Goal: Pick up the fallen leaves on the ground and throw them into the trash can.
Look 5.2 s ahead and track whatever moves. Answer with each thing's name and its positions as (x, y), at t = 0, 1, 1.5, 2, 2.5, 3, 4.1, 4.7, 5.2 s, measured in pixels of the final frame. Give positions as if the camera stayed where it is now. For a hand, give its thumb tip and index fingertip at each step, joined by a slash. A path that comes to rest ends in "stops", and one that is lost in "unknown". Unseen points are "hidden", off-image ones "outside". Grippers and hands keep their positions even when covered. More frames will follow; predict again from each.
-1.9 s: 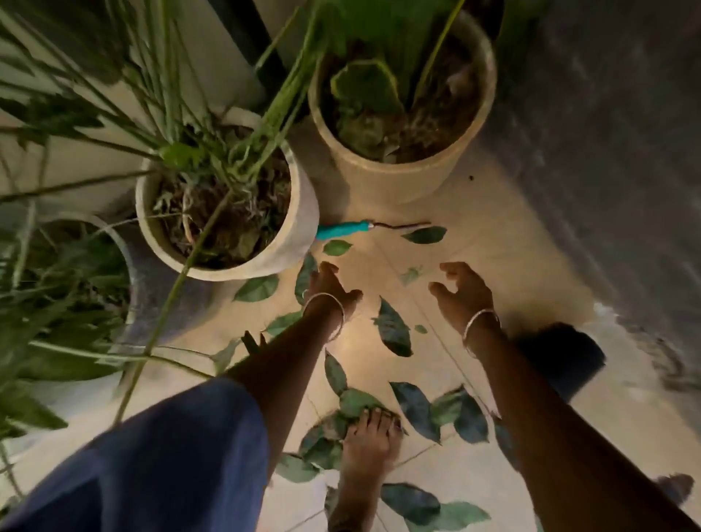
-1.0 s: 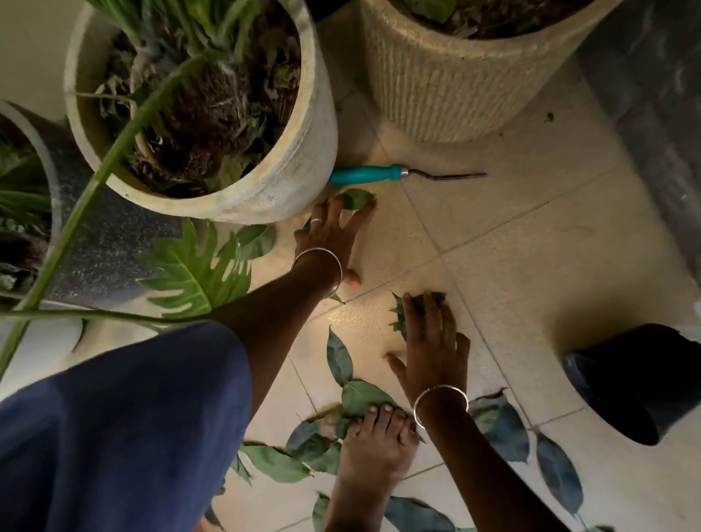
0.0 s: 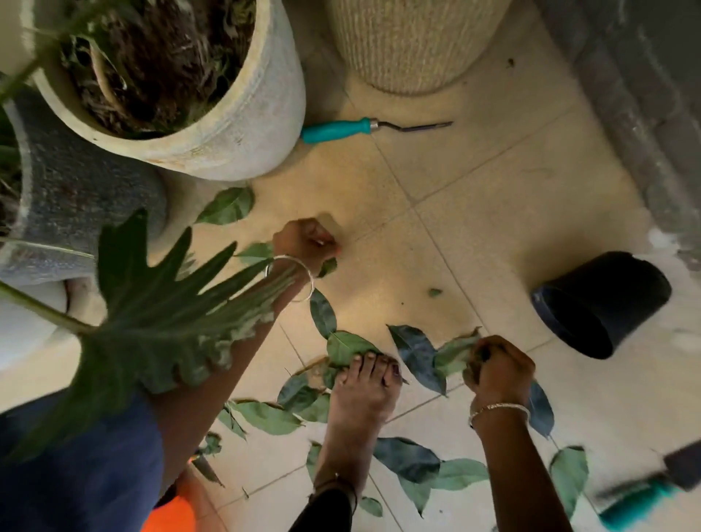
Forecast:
small bunch of green leaves: (326, 267) (428, 373) (417, 476) hidden hidden hidden hidden hidden hidden
small bunch of dark green leaves: (478, 358) (519, 400) (532, 522) hidden hidden hidden hidden hidden hidden
left hand: (343, 248)/(336, 242) (432, 375)/(421, 337) (420, 401)/(426, 440) unknown
right hand: (486, 366)/(475, 351) (507, 401)/(524, 410) (558, 480)/(540, 506) unknown

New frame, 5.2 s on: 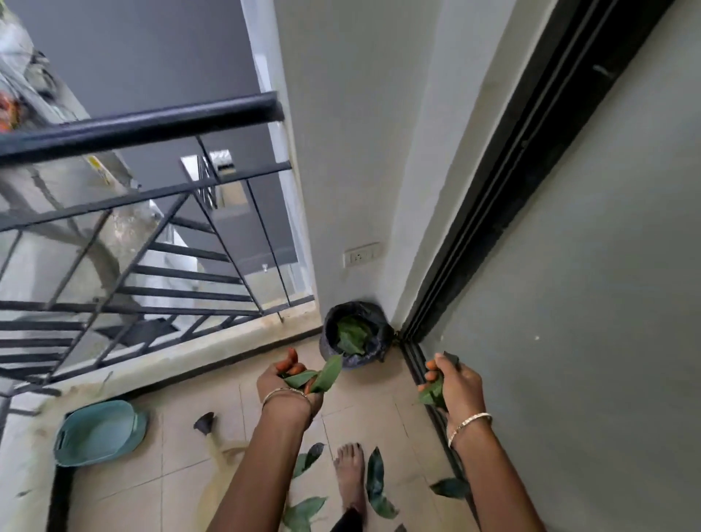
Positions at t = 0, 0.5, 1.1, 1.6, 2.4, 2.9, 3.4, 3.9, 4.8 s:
small bunch of green leaves: (315, 376) (331, 345) (346, 319) (356, 328) hidden hidden hidden hidden hidden
small bunch of dark green leaves: (436, 388) (383, 348) (357, 318) (357, 318) hidden hidden hidden hidden hidden
left hand: (298, 364)/(298, 353) (315, 342)/(318, 333) (334, 311)/(337, 309) (341, 326)/(347, 324) (315, 308)/(324, 297) (199, 315)/(207, 296) outside unknown
right hand: (435, 358)/(428, 371) (383, 335)/(381, 337) (374, 343)/(372, 346) (380, 354)/(377, 356) (385, 270)/(378, 269) (301, 221)/(283, 226) outside unknown

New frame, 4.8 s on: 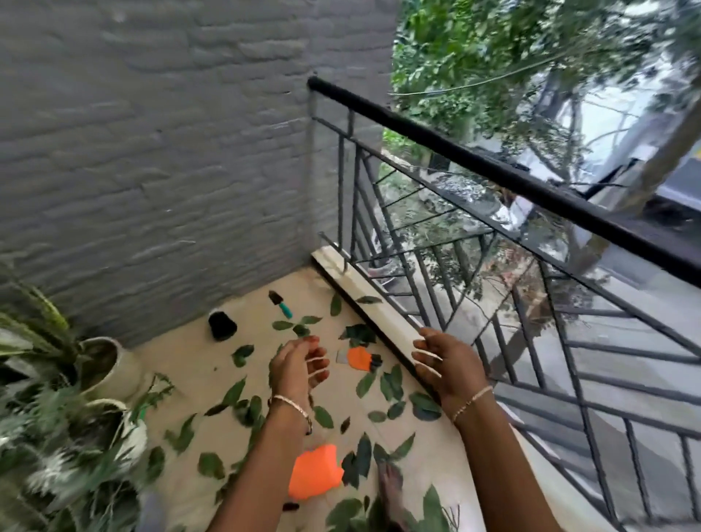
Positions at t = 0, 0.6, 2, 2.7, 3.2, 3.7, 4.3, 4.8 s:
crumpled bunch of green leaves: (284, 325) (284, 325) (284, 325) (284, 325) (285, 327) (293, 332) (293, 336) (273, 288)
large bunch of dark green leaves: (369, 299) (369, 299) (369, 299) (345, 305) (330, 303) (302, 325) (320, 327) (303, 278)
left hand: (316, 344)/(319, 344) (318, 270)/(321, 265) (306, 317)/(295, 319) (306, 326)/(283, 319) (301, 334)/(285, 325) (291, 330)/(289, 330) (286, 333)/(288, 334) (269, 285)/(271, 283)
right hand: (428, 334)/(416, 332) (389, 251)/(382, 254) (360, 303)/(365, 295) (342, 302)/(345, 301) (315, 308)/(335, 300) (299, 334)/(303, 319) (316, 325)/(314, 322) (297, 272)/(295, 271)

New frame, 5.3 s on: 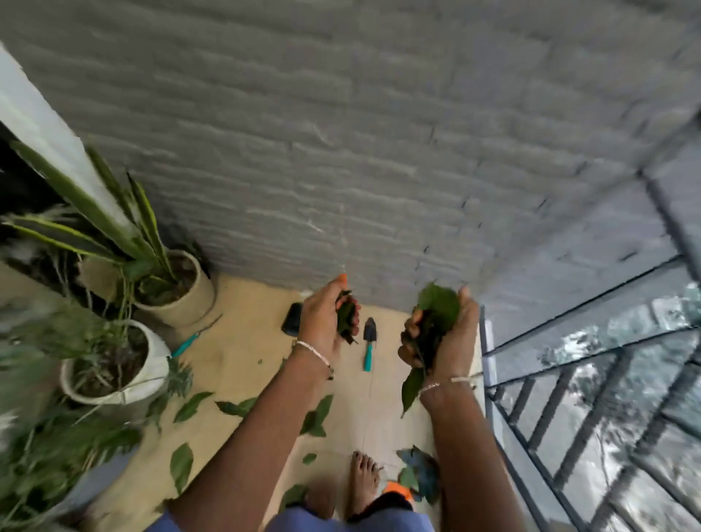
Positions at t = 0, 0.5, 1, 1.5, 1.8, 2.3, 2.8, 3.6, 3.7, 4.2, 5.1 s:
crumpled bunch of green leaves: (346, 318) (255, 279) hidden hidden hidden hidden hidden hidden hidden hidden hidden
large bunch of dark green leaves: (430, 332) (412, 273) outside hidden hidden hidden hidden hidden hidden hidden hidden
left hand: (349, 279)/(350, 295) (249, 218)/(226, 235) unknown
right hand: (462, 289)/(422, 316) (408, 182)/(404, 207) unknown

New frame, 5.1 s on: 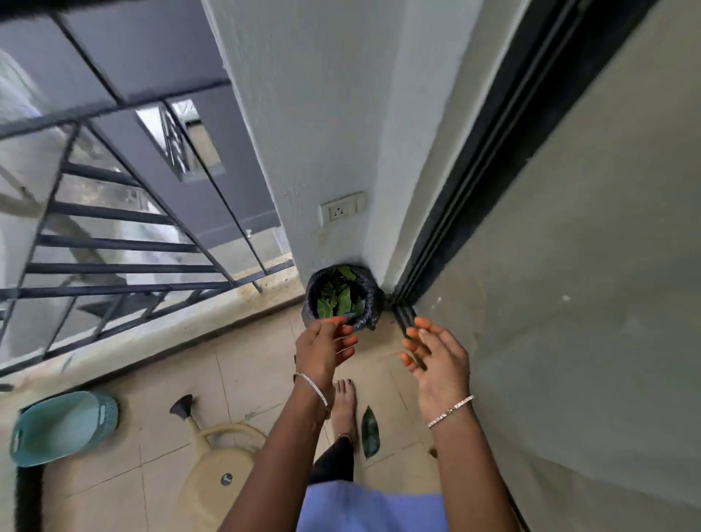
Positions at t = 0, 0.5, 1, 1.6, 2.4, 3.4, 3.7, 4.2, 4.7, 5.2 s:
left hand: (335, 326)/(347, 324) (521, 503)/(565, 514) unknown
right hand: (420, 334)/(416, 323) outside unknown

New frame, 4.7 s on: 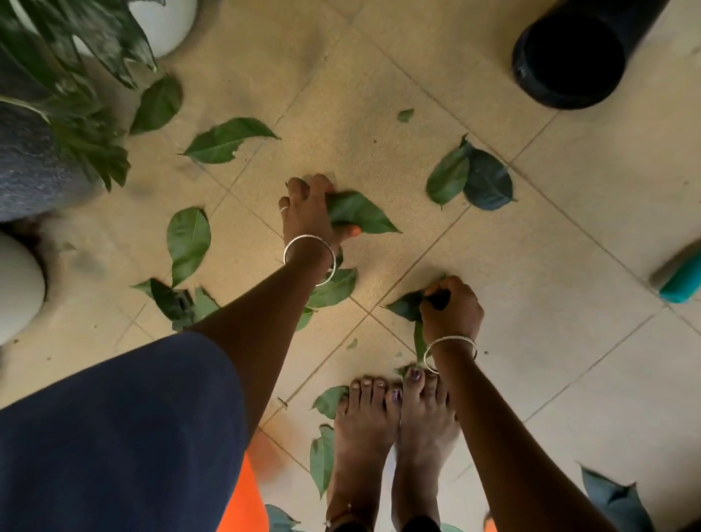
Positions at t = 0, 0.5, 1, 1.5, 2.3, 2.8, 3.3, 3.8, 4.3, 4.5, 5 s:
folded bunch of green leaves: (350, 213) (337, 249) (298, 321) hidden hidden hidden hidden hidden hidden hidden hidden
bunch of dark and light green leaves: (422, 307) (484, 300) outside hidden hidden hidden hidden hidden hidden hidden hidden
left hand: (356, 229)/(331, 191) (321, 239)/(321, 239) (363, 340)/(370, 343) unknown
right hand: (428, 300)/(430, 291) (493, 303)/(501, 282) outside unknown

